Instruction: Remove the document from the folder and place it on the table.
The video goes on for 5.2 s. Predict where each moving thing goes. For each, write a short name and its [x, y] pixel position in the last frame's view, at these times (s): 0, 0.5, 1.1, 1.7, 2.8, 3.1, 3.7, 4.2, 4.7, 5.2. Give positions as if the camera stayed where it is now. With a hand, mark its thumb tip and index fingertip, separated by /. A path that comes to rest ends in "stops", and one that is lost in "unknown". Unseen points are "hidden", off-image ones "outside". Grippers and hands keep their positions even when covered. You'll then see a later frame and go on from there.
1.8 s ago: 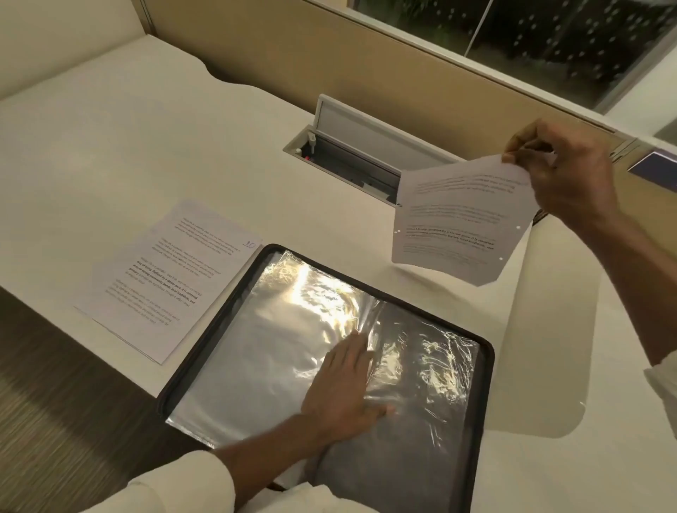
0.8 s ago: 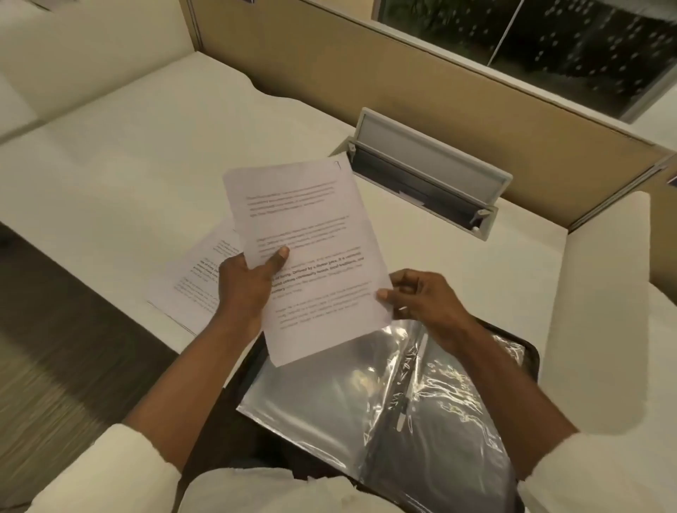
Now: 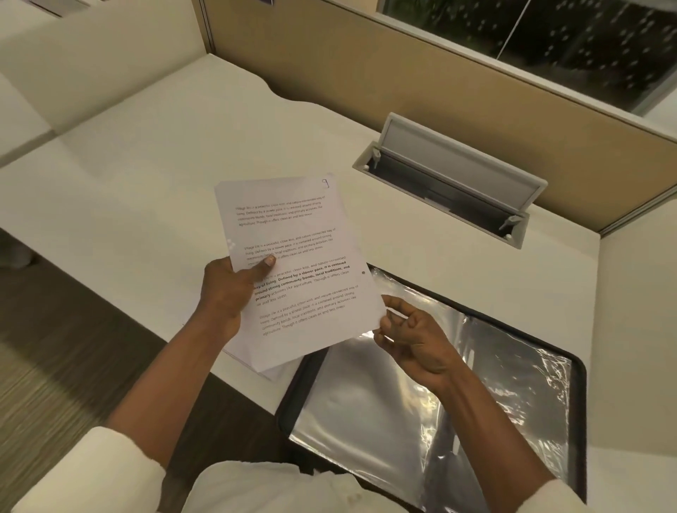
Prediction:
printed paper sheet marked 7: [298, 269] [281, 264] [271, 267] [261, 286] [265, 295] stops
clear plastic folder sleeves: [365, 402] [365, 402] [365, 402] [365, 402] [365, 402] [365, 402] [383, 376] [449, 387] [514, 441] [510, 442]
left hand: [275, 260]/[270, 252] [258, 254]/[254, 249] [252, 253]/[249, 250] [256, 268]/[247, 258] [356, 335]/[342, 311] [372, 348]/[341, 313] [373, 338]/[351, 329] [475, 355]/[466, 347] [552, 401]/[543, 401] [528, 413]/[504, 377]
right hand: [377, 325]/[372, 303] [344, 316]/[342, 303] [319, 320]/[322, 303] [282, 345]/[296, 333] [373, 381]/[381, 373] [394, 391]/[432, 375] [405, 392]/[437, 377] [482, 368]/[462, 364] [510, 433]/[549, 398] [554, 462]/[550, 446]

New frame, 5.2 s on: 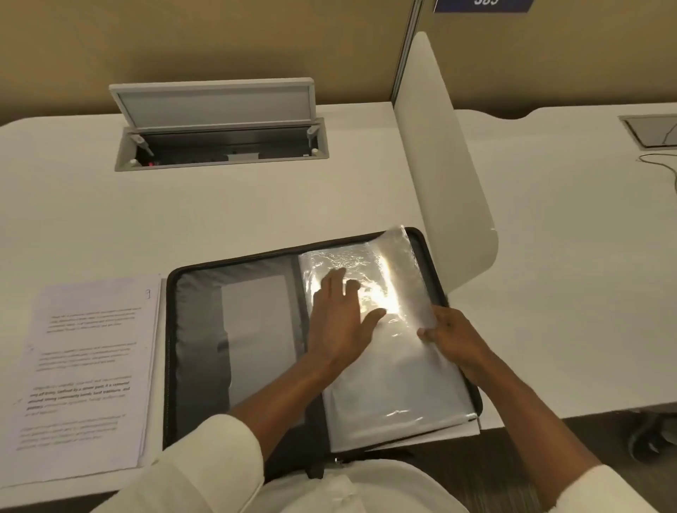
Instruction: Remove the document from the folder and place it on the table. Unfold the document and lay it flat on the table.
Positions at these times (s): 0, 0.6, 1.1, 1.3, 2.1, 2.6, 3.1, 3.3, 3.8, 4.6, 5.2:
stack of printed papers: [83, 377] [83, 377] [83, 377] [83, 377] [83, 377] [83, 377] [80, 381] [80, 378] [37, 362] outside outside
clear plastic folder sleeves: [383, 341] [248, 335] stops
left hand: [382, 309]/[355, 289] [374, 335]/[343, 280] [377, 332]/[345, 277] [376, 332]/[343, 277] [112, 375]/[109, 377] [35, 369]/[11, 373] [56, 348]/[20, 367] [53, 344]/[31, 367] outside outside outside
right hand: [420, 331]/[413, 320] [351, 301]/[355, 272] [365, 307]/[370, 271] [370, 305]/[374, 271] [197, 367]/[194, 353] [112, 370]/[150, 339] [120, 356]/[149, 333] [118, 358]/[146, 333] [92, 350]/[124, 322] outside outside

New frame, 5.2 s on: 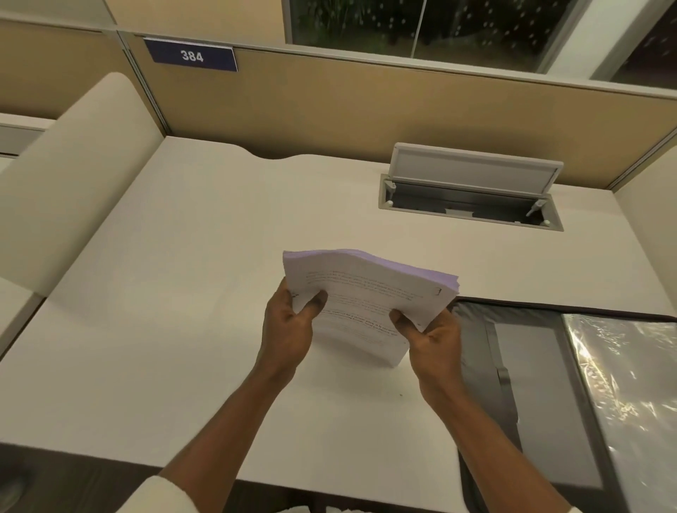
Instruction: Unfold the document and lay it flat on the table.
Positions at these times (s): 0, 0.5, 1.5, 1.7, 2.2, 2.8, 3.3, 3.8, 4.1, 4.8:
stack of printed papers: [364, 305] [368, 301] [357, 375] stops
left hand: [321, 292]/[320, 272] [318, 299]/[319, 278] [395, 328]/[376, 324] [400, 305]/[383, 316] [373, 310]/[367, 331] [374, 310]/[366, 329] [366, 316]/[365, 292] [377, 313]/[374, 325] [379, 310]/[374, 327] [383, 312]/[373, 321]
right hand: [392, 315]/[402, 292] [397, 306]/[406, 289] [386, 356]/[395, 338] [384, 354]/[396, 338] [397, 323]/[403, 319] [406, 329]/[412, 312] [396, 326]/[406, 311] [391, 328]/[391, 317] [398, 323]/[400, 319] [384, 328]/[394, 324]

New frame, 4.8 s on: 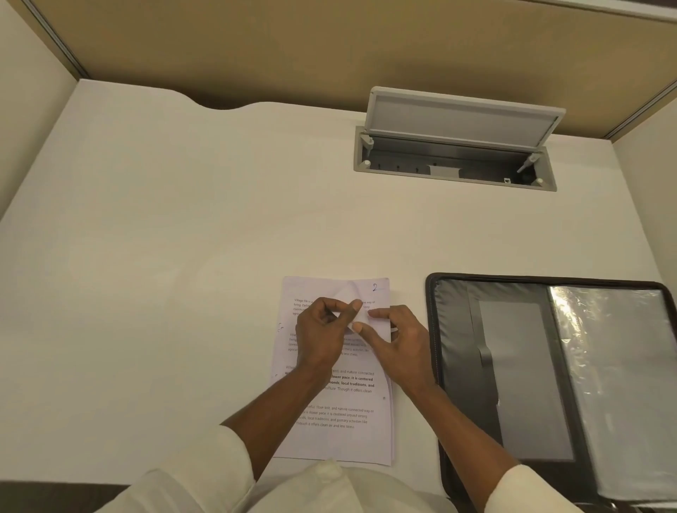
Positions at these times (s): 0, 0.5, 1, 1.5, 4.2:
left hand: [360, 303]/[348, 311] [362, 298]/[350, 309] [375, 301]/[348, 300] [347, 310]/[339, 326] unknown
right hand: [360, 322]/[372, 313] [377, 314]/[380, 324] [366, 322]/[377, 328] [378, 321]/[393, 323] unknown

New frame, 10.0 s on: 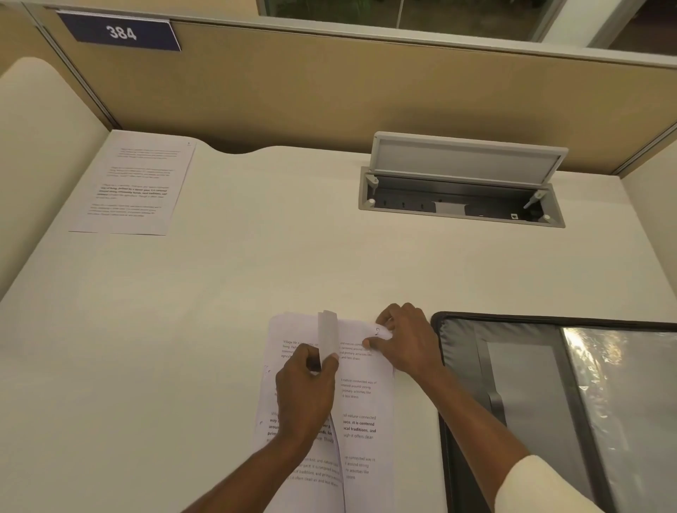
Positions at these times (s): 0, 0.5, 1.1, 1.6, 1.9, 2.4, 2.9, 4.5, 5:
stack of printed papers: [322, 413] [320, 414] [319, 418] [319, 415] [318, 413] [327, 374] hidden hidden [329, 404]
printed paper sheet marked 2: [365, 410] [363, 411] [366, 413] [366, 413] [385, 395] [387, 215] hidden [223, 189] [223, 189]
left hand: [331, 354]/[325, 365] [326, 354]/[321, 368] [329, 356]/[326, 368] [326, 354]/[324, 365] [325, 354]/[318, 372] [330, 355]/[329, 351] unknown
right hand: [363, 343]/[380, 326] [372, 336]/[386, 345] [397, 324]/[400, 352] [368, 365]/[373, 359] [405, 350]/[411, 358] [421, 178]/[431, 180] unknown

